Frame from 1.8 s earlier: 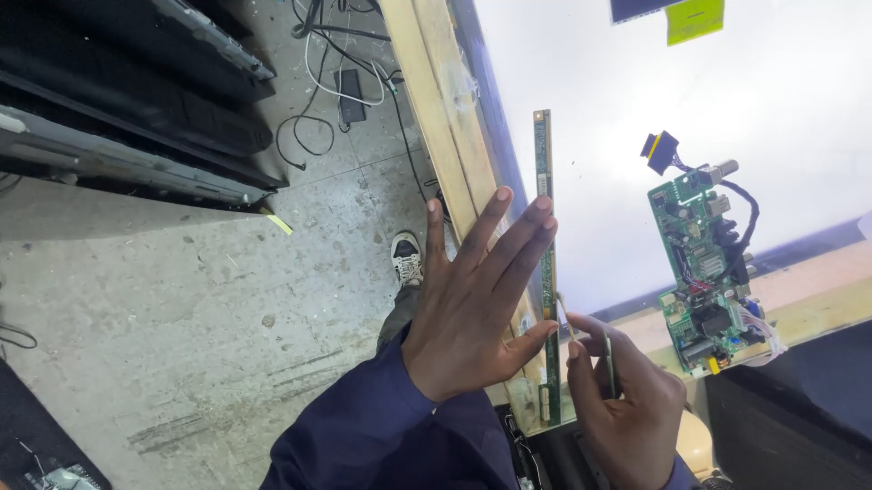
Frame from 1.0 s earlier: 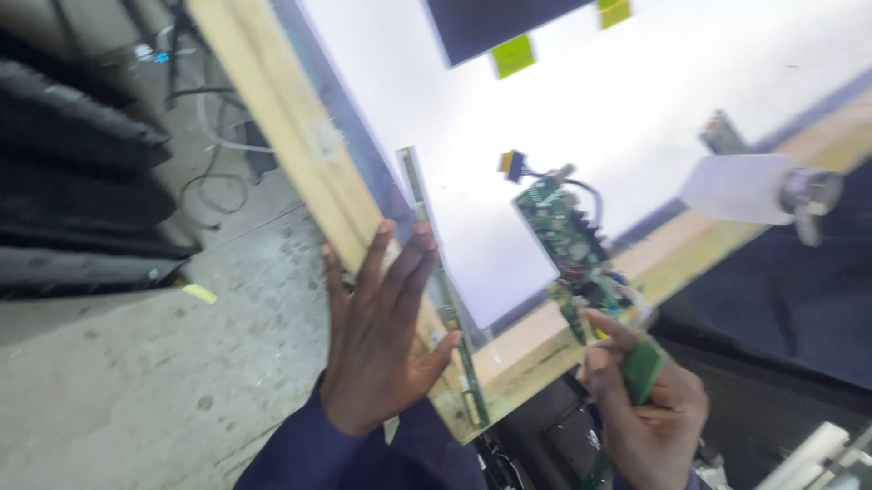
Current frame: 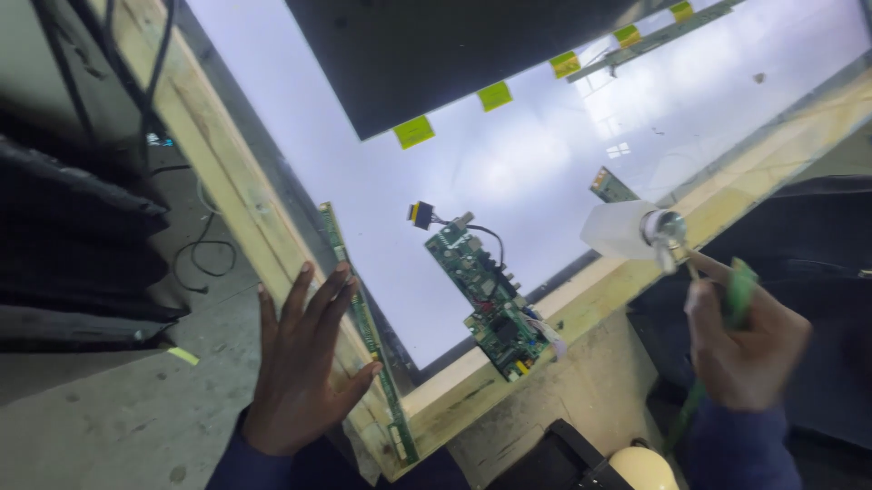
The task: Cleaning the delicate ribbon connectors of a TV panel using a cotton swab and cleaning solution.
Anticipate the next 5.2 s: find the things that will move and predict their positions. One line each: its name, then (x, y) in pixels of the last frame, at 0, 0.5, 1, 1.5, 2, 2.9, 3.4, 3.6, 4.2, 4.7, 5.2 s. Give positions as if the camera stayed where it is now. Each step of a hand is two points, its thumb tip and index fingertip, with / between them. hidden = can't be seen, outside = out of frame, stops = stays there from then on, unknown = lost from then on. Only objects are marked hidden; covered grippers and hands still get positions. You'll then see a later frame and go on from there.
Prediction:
long narrow circuit board with white label: (368, 333) (339, 321) (340, 315) (333, 314) (337, 315) (339, 311) stops
cotton swab: (692, 269) (382, 360) (377, 368) (371, 341) (384, 329) (402, 286) stops
plain green circuit board strip: (715, 347) (406, 392) (391, 391) (388, 361) (402, 350) (389, 374) (383, 373) (378, 376) (379, 369) (380, 370) (375, 365)
left hand: (381, 362)/(354, 279) (364, 362)/(324, 286) (367, 360)/(326, 284) (358, 353)/(320, 282) (364, 358)/(324, 283) (366, 357)/(326, 282) (364, 352)/(327, 280) stops
right hand: (708, 280)/(702, 255) (381, 367)/(380, 349) (376, 367)/(368, 354) (365, 346)/(364, 328) (376, 337)/(378, 319) (380, 366)/(392, 347) (381, 362)/(363, 345) (375, 365)/(360, 348) (373, 356)/(360, 340) stops

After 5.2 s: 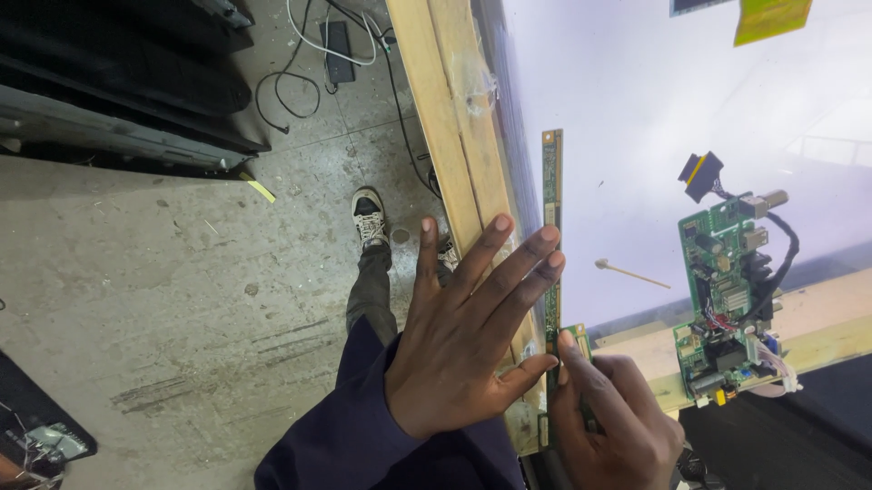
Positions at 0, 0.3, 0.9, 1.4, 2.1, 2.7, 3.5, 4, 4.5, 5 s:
plain green circuit board strip: (585, 384) (584, 378) (586, 359) (587, 358) (588, 364) (586, 385) (587, 385) (589, 383) (590, 364) (591, 365)
right hand: (572, 364)/(560, 338) (569, 355)/(562, 332) (568, 328)/(566, 301) (571, 322)/(568, 297) (574, 330)/(569, 306) (575, 355)/(566, 330) (575, 356)/(566, 334) (578, 354)/(568, 329) (576, 326)/(573, 301) (576, 327)/(572, 298)

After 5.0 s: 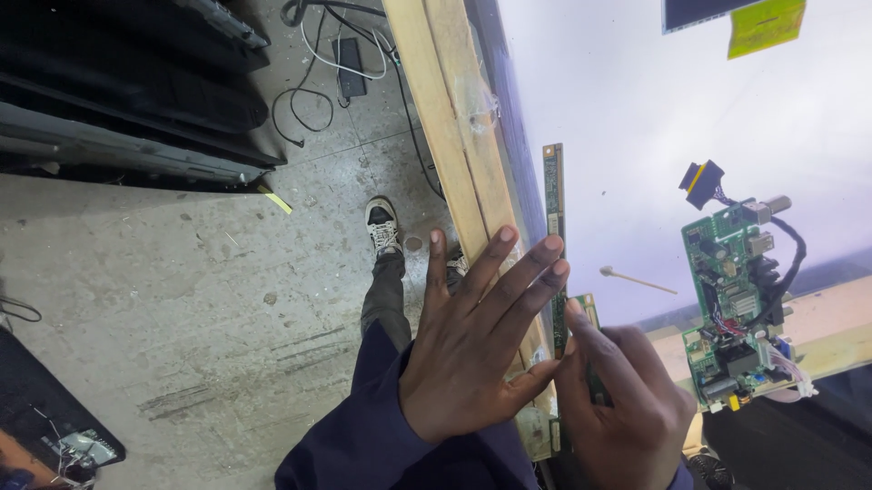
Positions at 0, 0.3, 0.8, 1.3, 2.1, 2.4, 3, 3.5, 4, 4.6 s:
plain green circuit board strip: (593, 370) (593, 373) (594, 371) (588, 350) (584, 359) (604, 422) (587, 394) (592, 392) (589, 392) (588, 372)
left hand: (568, 353)/(566, 265) (567, 357)/(564, 266) (570, 359)/(564, 262) (533, 385)/(529, 295) (369, 284)/(385, 268) (556, 381)/(553, 309) (569, 367)/(564, 296) (564, 370)/(561, 294) (562, 370)/(560, 293) (559, 365)/(560, 296)
right hand: (578, 334)/(572, 306) (578, 339)/(569, 318) (577, 337)/(570, 315) (577, 352)/(582, 320) (566, 361)/(589, 320) (606, 403)/(619, 361) (567, 380)/(593, 348) (569, 375)/(576, 349) (570, 374)/(570, 346) (569, 350)/(572, 319)

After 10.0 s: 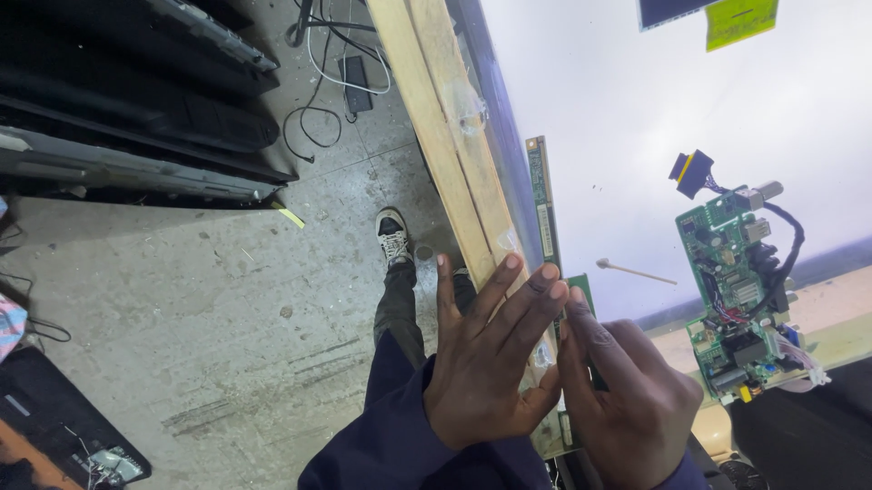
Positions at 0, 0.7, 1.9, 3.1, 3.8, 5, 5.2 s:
long narrow circuit board with white label: (553, 295) (559, 302) (584, 354) (519, 359) (522, 351) (523, 356) (531, 355)
cotton swab: (638, 272) (638, 272) outside (544, 269) (538, 250) (548, 288) (550, 272)
plain green circuit board strip: (591, 351) (685, 386) outside (578, 313) (567, 289) (582, 324) (584, 312)
left hand: (564, 357)/(561, 288) (572, 365)/(554, 293) (582, 331)/(560, 224) (539, 333)/(469, 232) (541, 329)/(474, 225) stops
right hand: (568, 325)/(572, 302) (640, 365)/(733, 314) outside (552, 299)/(553, 274) (540, 277)/(538, 265) (551, 309)/(546, 296) (550, 296)/(547, 276)

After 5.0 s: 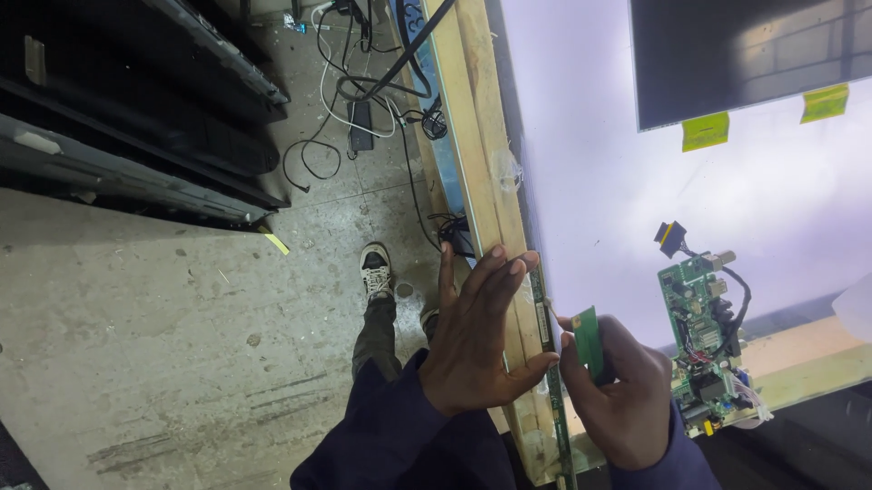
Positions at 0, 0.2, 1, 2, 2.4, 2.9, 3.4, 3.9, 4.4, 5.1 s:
long narrow circuit board with white label: (552, 373) (557, 373) (557, 379) (544, 366) (541, 360) (539, 355) (539, 353) (542, 353) (541, 350) (538, 346)
cotton swab: (557, 324) (559, 311) (716, 219) stops
plain green circuit board strip: (591, 354) (592, 344) (792, 314) (579, 355) (572, 351) (568, 346) (569, 340) (568, 333) (565, 324) (563, 319)
left hand: (561, 353)/(519, 266) (562, 351)/(523, 266) (564, 358)/(523, 268) (554, 353)/(517, 264) (553, 347)/(518, 265) (551, 342)/(520, 262) (551, 341)/(522, 261) (553, 338)/(522, 261) (551, 335)/(519, 261) (547, 333)/(516, 261)
right hand: (566, 339)/(560, 329) (565, 329)/(561, 313) (760, 267)/(770, 238) (560, 345)/(558, 310) (555, 342)/(551, 303) (553, 339)/(547, 304) (551, 334)/(549, 292) (554, 329)/(550, 285) (555, 319)/(548, 277) (553, 312)/(544, 274)

